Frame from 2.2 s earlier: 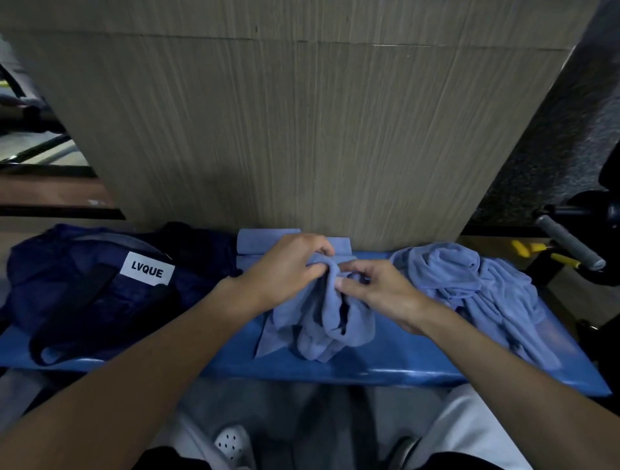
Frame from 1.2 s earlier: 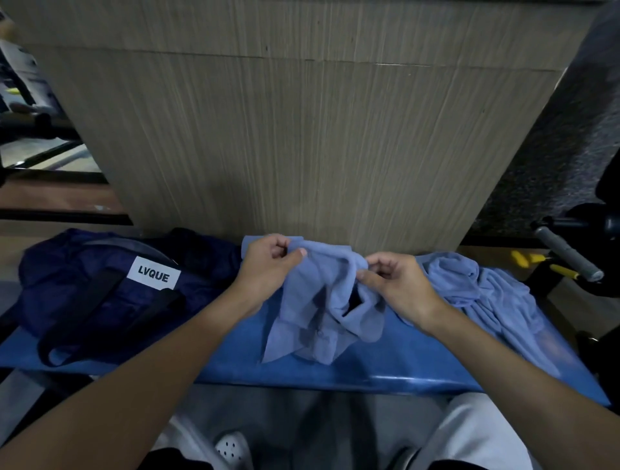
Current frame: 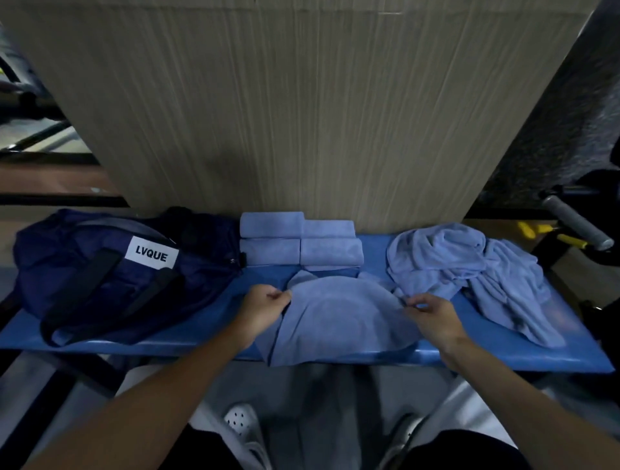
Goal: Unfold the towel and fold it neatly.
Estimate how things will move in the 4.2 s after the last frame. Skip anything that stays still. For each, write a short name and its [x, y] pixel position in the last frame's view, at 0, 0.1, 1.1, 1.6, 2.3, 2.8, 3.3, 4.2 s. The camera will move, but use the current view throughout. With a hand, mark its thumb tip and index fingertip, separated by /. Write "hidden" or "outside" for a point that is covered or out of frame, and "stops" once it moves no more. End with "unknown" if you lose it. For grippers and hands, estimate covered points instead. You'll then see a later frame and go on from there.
light blue towel: [341, 318] [340, 317] [341, 221] [345, 245] [346, 211] [347, 279] [341, 339] [341, 325]
left hand: [288, 294]/[281, 308] [298, 292]/[283, 307] [256, 135]/[257, 141] [266, 144]/[261, 151] [257, 142]/[241, 129] [273, 253]/[269, 252] [289, 331]/[282, 340] [304, 295]/[298, 288]
right hand: [406, 309]/[404, 306] [404, 303]/[407, 299] [465, 170]/[465, 146] [467, 205]/[456, 181] [453, 161]/[453, 167] [442, 269]/[441, 273] [416, 353]/[406, 353] [386, 288]/[383, 275]

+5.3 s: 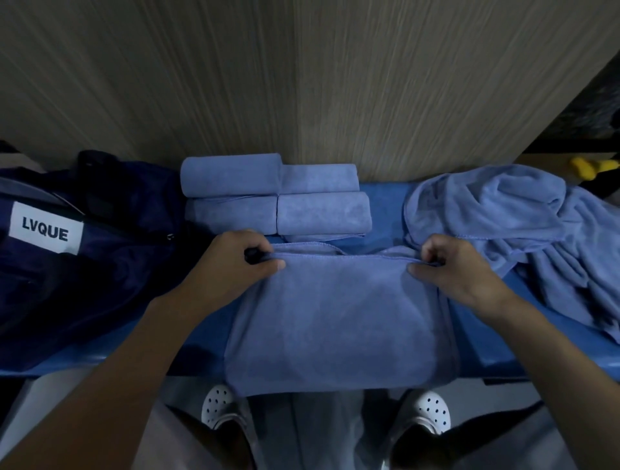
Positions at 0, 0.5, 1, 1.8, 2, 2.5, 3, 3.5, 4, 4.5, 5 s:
light blue towel: [341, 320] [344, 318] [396, 337] [528, 376] [515, 380] [522, 365] [506, 394] [504, 303] [413, 299] [382, 260] [363, 154]
left hand: [281, 263]/[268, 267] [277, 261]/[261, 264] [277, 297]/[229, 292] [210, 208]/[179, 241] [203, 173]/[183, 199] [159, 106]/[114, 128] [156, 121]/[141, 55] [131, 79]/[140, 53] [111, 68]/[103, 61] [130, 74]/[123, 91] [106, 14]/[95, 29]
right hand: [412, 267]/[426, 267] [424, 250]/[427, 255] [553, 204]/[572, 216] unknown

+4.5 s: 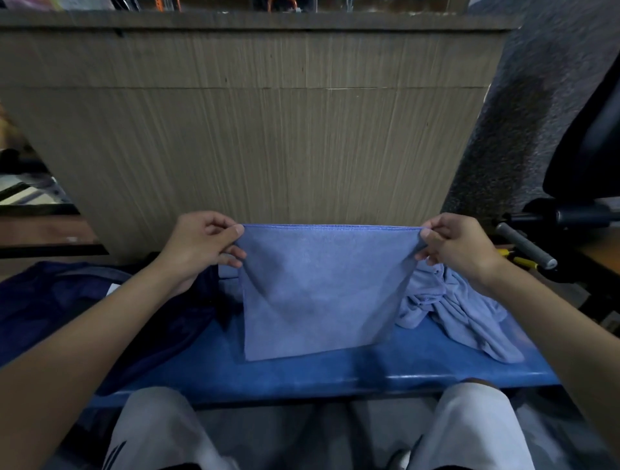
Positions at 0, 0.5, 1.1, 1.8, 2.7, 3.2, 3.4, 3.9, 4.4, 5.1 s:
light blue towel: [325, 287] [315, 249] [318, 372] [318, 358] [316, 355] [316, 351] [315, 348] [319, 349] [323, 348] [324, 345]
left hand: [241, 228]/[238, 232] [232, 210]/[228, 214] [235, 368]/[225, 372] [250, 326]/[244, 331] [278, 337]/[280, 333] [298, 360]/[300, 335] [303, 355]/[305, 326] [300, 358]/[303, 333] [313, 355]/[318, 331] [312, 355]/[318, 330]
right hand: [424, 229]/[421, 235] [412, 208]/[410, 212] [411, 370]/[412, 378] [380, 319]/[381, 324] [359, 324]/[363, 318] [334, 346]/[335, 332] [322, 346]/[323, 329] [339, 331]/[338, 311] [364, 336]/[391, 336] [359, 329]/[376, 335]

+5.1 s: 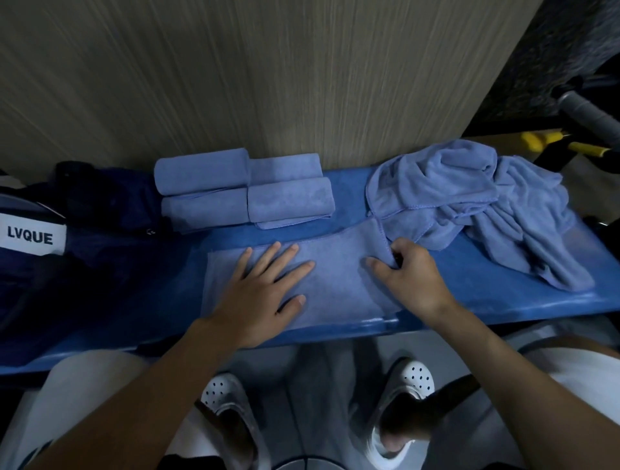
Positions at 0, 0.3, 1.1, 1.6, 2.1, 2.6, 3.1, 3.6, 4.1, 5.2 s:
light blue towel: [318, 281] [315, 281] [274, 286] [266, 276] [265, 278] [266, 276] [298, 308] [313, 298] [320, 293] [321, 302]
left hand: [301, 296]/[308, 261] [299, 297]/[306, 262] [330, 291]/[335, 255] [325, 228]/[325, 244] [323, 231]/[311, 239] [304, 229]/[293, 235] [286, 242]/[274, 246] [290, 255]/[285, 249] [289, 247]/[280, 237] [301, 289]/[291, 270]
right hand: [366, 257]/[392, 267] [364, 264]/[386, 259] [348, 263]/[376, 274] [343, 262]/[350, 220] [339, 256]/[347, 239] [311, 281]/[331, 264] [340, 267]/[349, 220] [343, 267]/[347, 241] [346, 246]/[348, 228] [343, 286]/[343, 246]

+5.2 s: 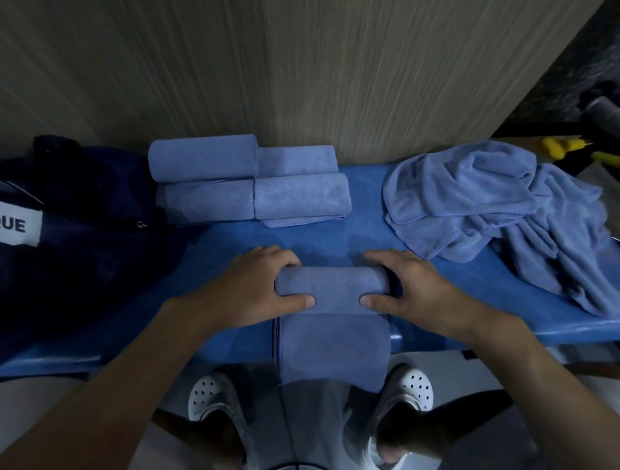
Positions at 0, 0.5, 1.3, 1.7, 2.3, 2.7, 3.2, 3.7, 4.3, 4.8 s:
light blue towel: [333, 315] [334, 273] [338, 304] [340, 282] [342, 278] [345, 284] [341, 271] [337, 280] [335, 227] [311, 145]
left hand: [314, 302]/[302, 276] [312, 259]/[304, 228] [318, 299]/[316, 273] [319, 293]/[315, 260] [312, 310]/[322, 252] [324, 320]/[331, 256] [314, 298]/[313, 236] [324, 296]/[298, 248] [302, 219]/[287, 206] [259, 149]/[237, 116]
right hand: [359, 299]/[360, 252] [357, 254]/[363, 223] [364, 288]/[361, 262] [364, 275]/[370, 242] [374, 257]/[382, 244] [365, 306]/[372, 240] [353, 302]/[359, 242] [353, 293]/[368, 236] [365, 239]/[356, 227] [337, 137]/[335, 144]

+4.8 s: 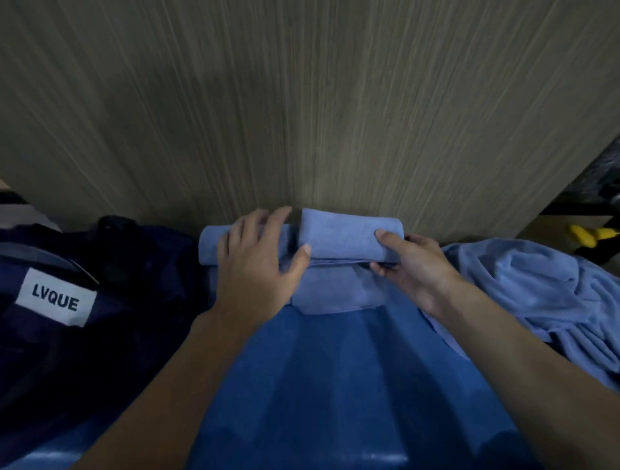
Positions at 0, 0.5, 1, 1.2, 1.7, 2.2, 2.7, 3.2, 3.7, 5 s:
light blue towel: [513, 286] [513, 286] [513, 286] [513, 286] [537, 301] [579, 317] [421, 384] [403, 366] [403, 377] [393, 443]
left hand: [306, 246]/[285, 213] [312, 269]/[306, 245] [377, 264]/[356, 240] [486, 286]/[463, 259] [520, 286]/[520, 285] [526, 235]/[539, 230] [269, 393]/[267, 389] [295, 401]/[258, 400] [273, 419]/[285, 417] [210, 281]/[202, 316]
right hand: [376, 233]/[373, 237] [368, 235]/[365, 244] [403, 259]/[409, 251] [511, 267]/[510, 261] [586, 301]/[614, 321] outside [409, 448]/[399, 458] [454, 371]/[457, 345] [462, 370]/[433, 362] [466, 323]/[444, 303]

